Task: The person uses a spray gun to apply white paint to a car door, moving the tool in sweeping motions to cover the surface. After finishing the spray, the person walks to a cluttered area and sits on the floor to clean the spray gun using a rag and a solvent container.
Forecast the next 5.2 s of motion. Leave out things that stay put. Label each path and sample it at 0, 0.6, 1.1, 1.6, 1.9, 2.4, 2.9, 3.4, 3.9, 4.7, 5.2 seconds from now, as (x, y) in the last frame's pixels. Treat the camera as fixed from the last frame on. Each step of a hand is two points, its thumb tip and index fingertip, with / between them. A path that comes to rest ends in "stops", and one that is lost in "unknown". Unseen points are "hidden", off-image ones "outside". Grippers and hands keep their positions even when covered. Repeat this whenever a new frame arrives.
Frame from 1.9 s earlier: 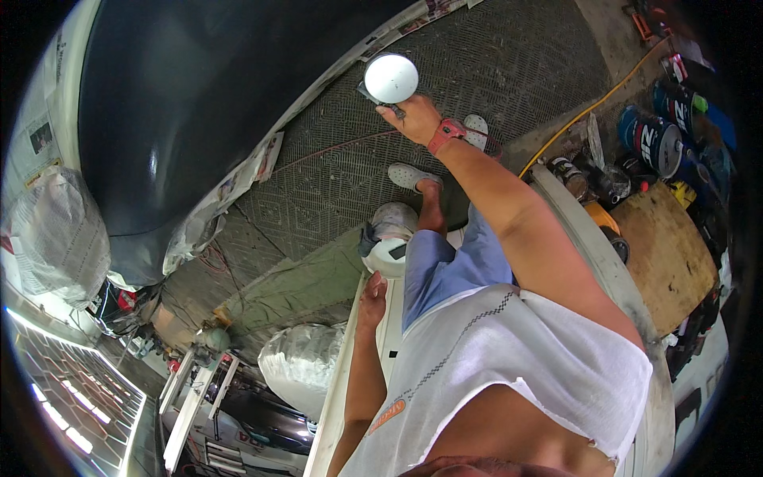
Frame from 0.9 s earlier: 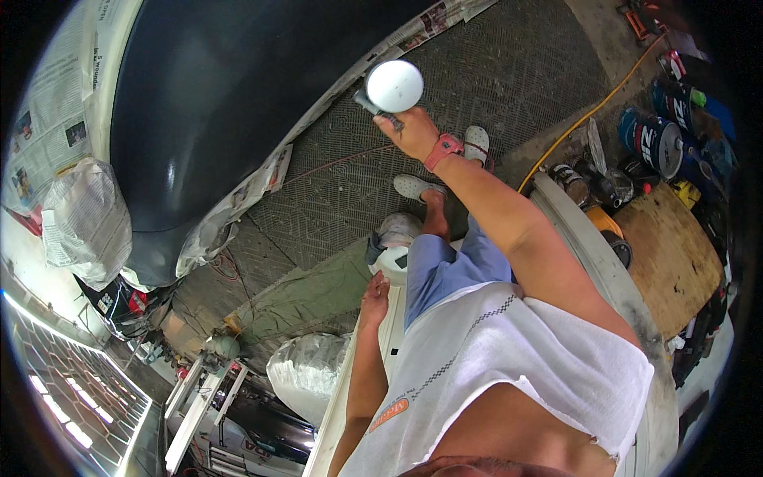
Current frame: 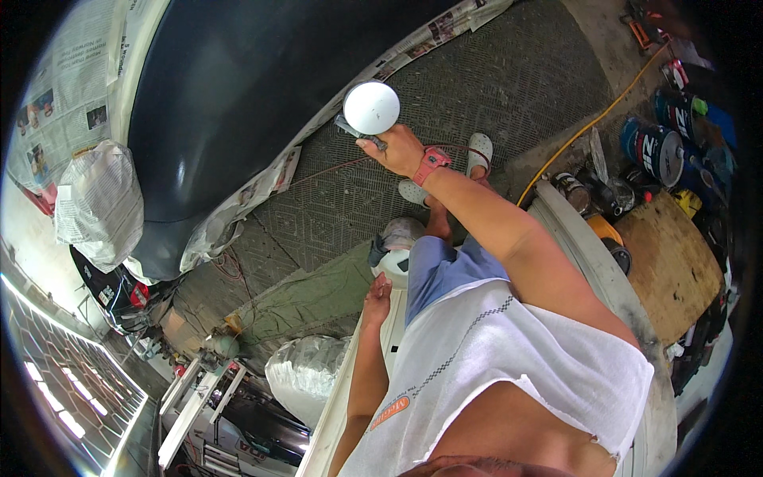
spray gun with white-lidded cup: (367, 113) (399, 106) (433, 76) (386, 91) (465, 58) hidden hidden hidden hidden hidden hidden
red air hose: (328, 171) (328, 171) (328, 171) (328, 171) (328, 171) (328, 171) (567, 155) (487, 129) (554, 102) (548, 111) (551, 104)
left hand: (390, 281)/(382, 273) (390, 279)/(382, 272) (400, 273)/(390, 268) (420, 276)/(408, 271) (418, 267)/(409, 262) (379, 204)/(375, 203) (443, 195)/(436, 200) (512, 184)/(495, 187) (532, 185)/(516, 187) (533, 171)/(516, 175) (532, 176)/(517, 180)
right hand: (360, 143)/(363, 132) (383, 137)/(384, 124) (412, 100)/(413, 91) (388, 116)/(389, 105) (446, 77)/(446, 67) unknown

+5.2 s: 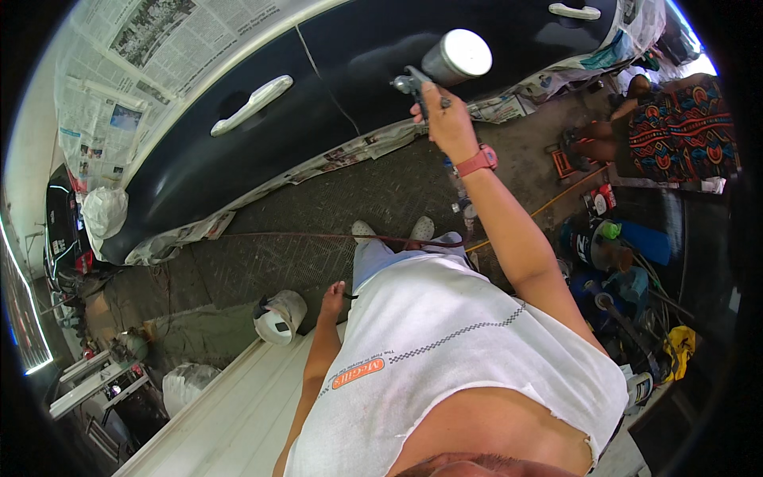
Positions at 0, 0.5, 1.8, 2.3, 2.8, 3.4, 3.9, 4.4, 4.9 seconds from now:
spray gun with white-lidded cup: (439, 68) (541, 69) (512, 52) (529, 57) (426, 58) (541, 66) (445, 89) (467, 91) (539, 87)
red air hose: (358, 235) (384, 233) (382, 232) (388, 224) (353, 241) (385, 224) (357, 228) (357, 224) (378, 214)
left hand: (343, 282)/(340, 283) (342, 275)/(339, 275) (343, 278)/(339, 278) (341, 278)/(337, 278) (340, 280)/(335, 280) (339, 279)/(335, 278) (337, 277)/(332, 276) (336, 282)/(331, 283) (331, 274)/(325, 275)
right hand: (425, 85)/(417, 94) (528, 70)/(510, 77) (500, 56)/(480, 63) (515, 58)/(493, 67) (414, 75)/(397, 83) (528, 65)/(508, 69) (422, 115)/(416, 109) (444, 111)/(440, 108) (519, 89)/(507, 89)

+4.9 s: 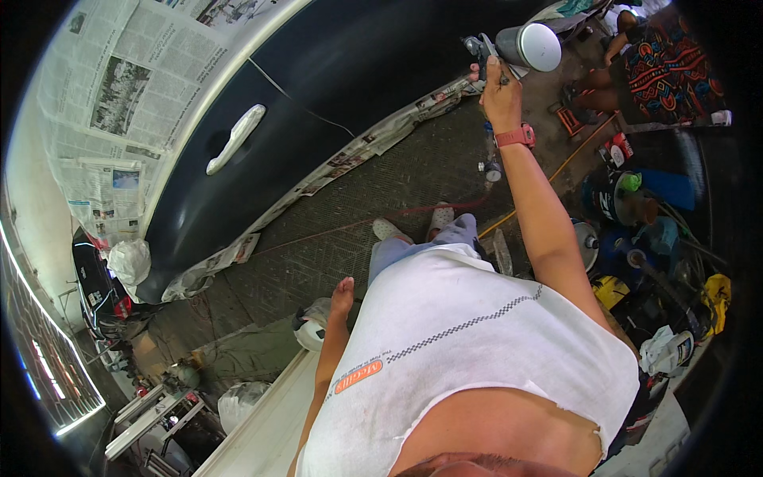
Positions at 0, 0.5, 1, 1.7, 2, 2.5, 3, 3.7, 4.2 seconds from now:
spray gun with white-lidded cup: (511, 49) (396, 87) (363, 77) (446, 40) (579, 47) (643, 52) hidden outside (613, 1)
red air hose: (376, 217) (342, 239) (342, 238) (404, 197) (416, 213) (419, 218) (522, 178) (605, 99) (579, 85)
left hand: (353, 279)/(349, 280) (353, 277)/(349, 278) (362, 287)/(358, 287) (362, 255)/(361, 256) (379, 219)/(378, 205) (400, 224)/(395, 212) (531, 184)/(523, 181) (490, 151)/(475, 156) (512, 14)/outside
right hand: (490, 58)/(479, 60) (379, 119)/(377, 111) (346, 108)/(348, 105) (423, 59)/(413, 57) (578, 42)/(547, 39) (654, 51)/(622, 38) unknown

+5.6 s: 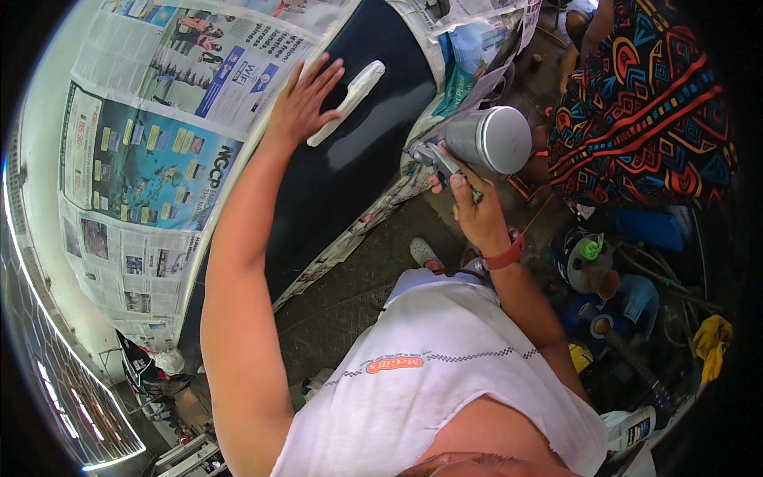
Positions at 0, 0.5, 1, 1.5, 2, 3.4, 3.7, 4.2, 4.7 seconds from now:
spray gun with white-lidded cup: (467, 145) (488, 139) (507, 147) (498, 130) (472, 117) (498, 94) (458, 114) (402, 157) (472, 125)
red air hose: (451, 273) (470, 264) (483, 264) (470, 260) (472, 257) (448, 274) (435, 282) (424, 289) (417, 288)
left hand: (341, 124)/(339, 76) (354, 99)/(358, 54) (413, 88)/(403, 47) (407, 228)/(392, 202) (395, 330)/(391, 332) (400, 289)/(395, 287) (408, 302)/(403, 303) (409, 311)/(407, 311) (404, 311)/(401, 312)
right hand: (452, 176)/(443, 151) (470, 169)/(462, 143) (490, 174)/(481, 151) (483, 152)/(476, 139) (462, 139)/(456, 142) (485, 110)/(480, 126) (449, 135)/(448, 149) (396, 180)/(401, 186) (458, 138)/(454, 150)

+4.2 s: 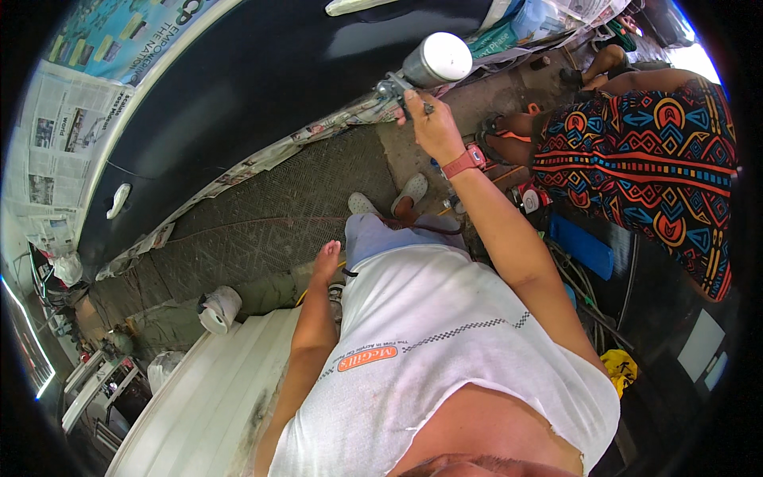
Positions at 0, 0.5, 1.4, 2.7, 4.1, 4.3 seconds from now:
spray gun with white-lidded cup: (423, 70) (506, 79) (468, 65) (404, 57) (402, 49) (394, 46)
red air hose: (393, 222) (375, 219) (361, 233) (353, 240) (352, 248) (349, 248)
left hand: (338, 241)/(334, 241) (332, 241)/(327, 241) (319, 248)/(316, 248) stops
right hand: (410, 90)/(403, 100) (488, 82)/(471, 91) (448, 80)/(434, 92) (390, 78)/(381, 92) (383, 73)/(374, 85) (377, 69)/(365, 82)

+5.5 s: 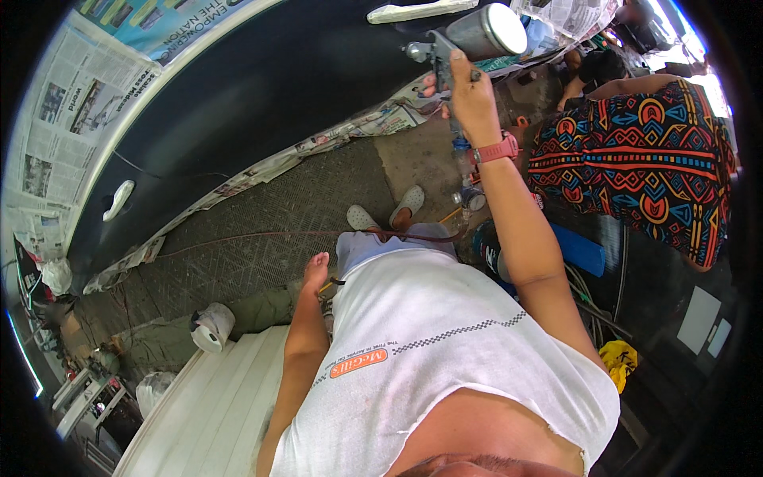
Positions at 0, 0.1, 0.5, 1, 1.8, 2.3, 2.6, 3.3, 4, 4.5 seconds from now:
spray gun with white-lidded cup: (465, 42) (483, 43) (533, 49) (511, 54) (561, 63) (531, 67) (521, 71) (510, 86) (500, 95) (424, 102)
red air hose: (376, 231) (377, 230) (389, 225) (397, 225) (401, 211) (404, 213) (401, 219) (399, 213) (375, 207) (362, 214)
right hand: (454, 52)/(433, 67) (471, 52)/(450, 66) (520, 52)/(499, 62) (496, 63)/(474, 77) (550, 60)/(526, 65) (515, 76)/(493, 82) (508, 80)/(488, 87) (496, 99)/(479, 102) (476, 102)/(471, 103) (412, 123)/(403, 125)

